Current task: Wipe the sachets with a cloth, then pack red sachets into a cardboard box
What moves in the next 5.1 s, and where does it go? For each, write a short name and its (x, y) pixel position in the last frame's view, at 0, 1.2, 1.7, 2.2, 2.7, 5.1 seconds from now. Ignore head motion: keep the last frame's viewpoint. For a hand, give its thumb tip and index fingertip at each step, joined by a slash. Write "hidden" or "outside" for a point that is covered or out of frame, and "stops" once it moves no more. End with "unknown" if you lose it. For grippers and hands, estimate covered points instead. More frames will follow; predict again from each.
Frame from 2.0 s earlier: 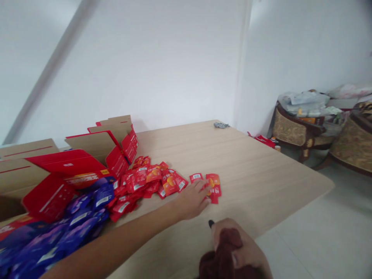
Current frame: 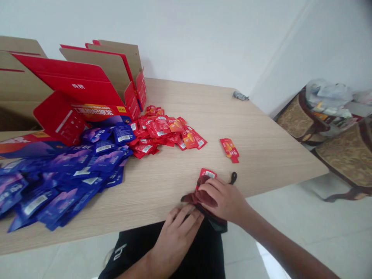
red sachet: (206, 178) (194, 188) (195, 189) (191, 186) (188, 195) hidden
brown and grey cloth: (208, 205) (238, 181) (236, 181) (228, 183) (194, 184) (223, 174)
left hand: (198, 229)/(204, 214) (187, 173)/(191, 170) (198, 189)/(201, 179) (196, 220)/(199, 206) (186, 222)/(193, 212) (156, 126)/(154, 122)
right hand: (204, 197)/(203, 189) (244, 170)/(244, 165) (242, 170)/(243, 165) (228, 171)/(231, 164) (188, 177)/(189, 170) (227, 166)/(226, 160)

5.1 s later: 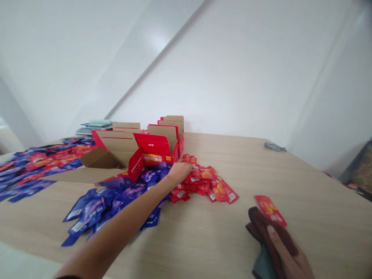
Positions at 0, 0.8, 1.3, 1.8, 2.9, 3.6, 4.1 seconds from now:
red sachet: (270, 210) (270, 210) (264, 220) (247, 242) (247, 231) (245, 230) (244, 250)
brown and grey cloth: (267, 244) outside outside outside (248, 273) (244, 271) (273, 217)
left hand: (193, 172)/(191, 168) (257, 202)/(250, 201) (271, 251)/(273, 237) outside/(249, 272) outside outside outside
right hand: (270, 232)/(269, 224) (265, 273)/(257, 263) outside outside/(354, 257) (241, 253)/(241, 242) (239, 252)/(238, 240) (273, 204)/(279, 201)

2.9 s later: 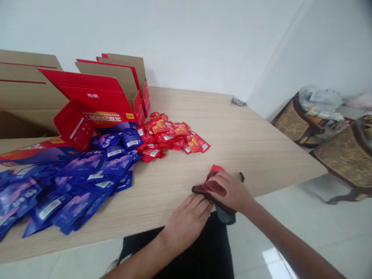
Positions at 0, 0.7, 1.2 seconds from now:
red sachet: (216, 171) (214, 171) (212, 184)
brown and grey cloth: (216, 198) (214, 198) (236, 157)
right hand: (212, 187)/(212, 180) (211, 188)/(210, 180) (238, 148)/(241, 145)

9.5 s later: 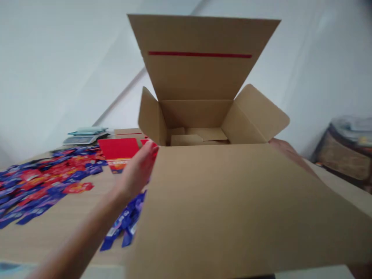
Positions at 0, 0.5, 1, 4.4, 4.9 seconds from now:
open red cardboard box: hidden (302, 207) hidden (295, 204) (294, 202)

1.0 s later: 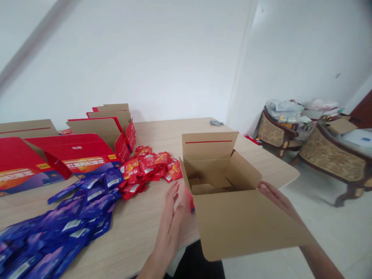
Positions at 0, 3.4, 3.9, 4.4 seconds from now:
left hand: (184, 202)/(182, 186) (185, 185)/(190, 190) (185, 183)/(190, 189) (188, 185)/(189, 188)

